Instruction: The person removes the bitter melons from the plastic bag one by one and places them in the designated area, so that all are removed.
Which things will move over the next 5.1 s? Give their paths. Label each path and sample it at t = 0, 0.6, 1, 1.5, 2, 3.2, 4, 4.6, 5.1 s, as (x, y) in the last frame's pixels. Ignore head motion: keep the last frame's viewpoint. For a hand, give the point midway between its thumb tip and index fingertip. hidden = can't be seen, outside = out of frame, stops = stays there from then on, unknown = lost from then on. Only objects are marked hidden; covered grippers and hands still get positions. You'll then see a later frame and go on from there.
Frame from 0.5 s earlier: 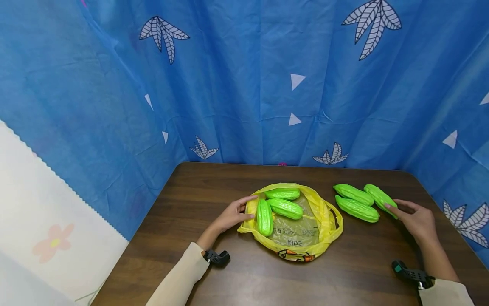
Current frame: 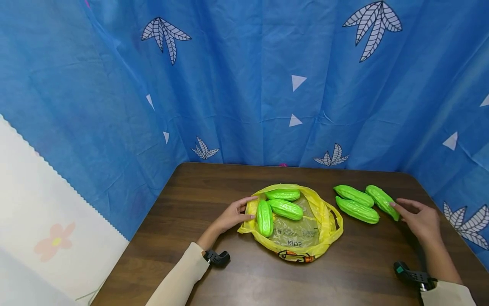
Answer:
right hand: (401, 205) (398, 197) (388, 192) (371, 190) (355, 193) (314, 208) (300, 207) (296, 208) (294, 210)

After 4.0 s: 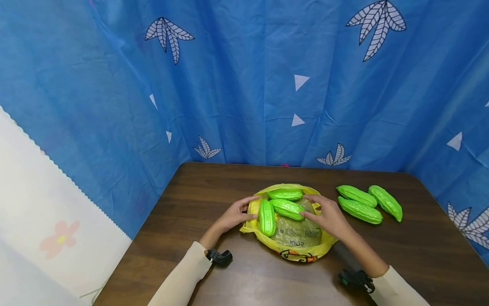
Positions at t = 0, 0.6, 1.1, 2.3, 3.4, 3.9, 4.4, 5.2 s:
green bitter melon: (288, 209) (288, 209) (288, 209) (293, 206) (314, 206) (326, 206) (342, 207) (365, 214)
right hand: (302, 207) (298, 207) (296, 210) (302, 209) (327, 209) (341, 210) (358, 210) (382, 218)

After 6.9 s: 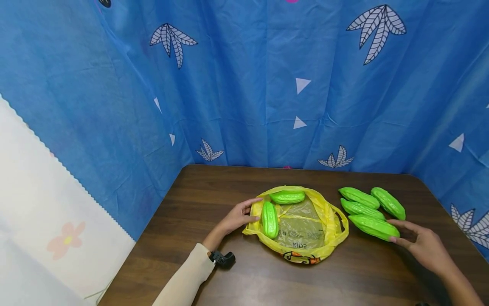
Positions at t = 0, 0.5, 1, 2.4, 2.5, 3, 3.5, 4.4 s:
right hand: (391, 232) (390, 233) (387, 229) (370, 213) (364, 212) (338, 212) (315, 215) (286, 217)

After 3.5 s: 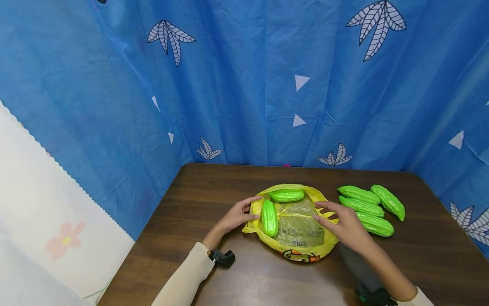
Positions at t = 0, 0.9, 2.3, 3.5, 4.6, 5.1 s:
right hand: (315, 213) (285, 215) (275, 223) stops

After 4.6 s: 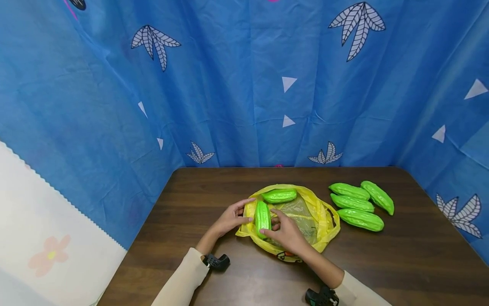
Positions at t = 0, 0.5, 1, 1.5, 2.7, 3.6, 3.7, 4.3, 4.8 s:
green bitter melon: (263, 219) (264, 219) (267, 218) (269, 214) (282, 209) (305, 207) (310, 206) (327, 206) (345, 210)
right hand: (264, 222) (267, 222) (270, 222) (274, 219) (290, 214) (316, 210) (322, 209) (343, 208) (361, 212)

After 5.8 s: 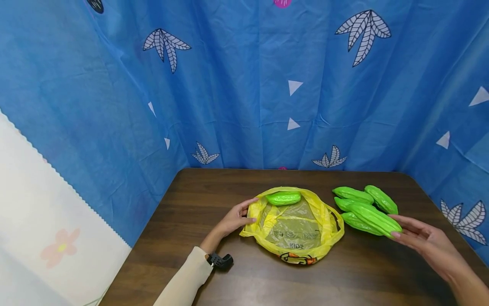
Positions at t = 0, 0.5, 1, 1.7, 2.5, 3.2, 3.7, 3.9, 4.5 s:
green bitter melon: (376, 220) (386, 227) (389, 236) (385, 242) (378, 241) (375, 238) stops
right hand: (394, 224) (403, 230) (406, 239) (403, 245) (396, 244) (392, 241) (399, 235) (401, 228) (374, 216)

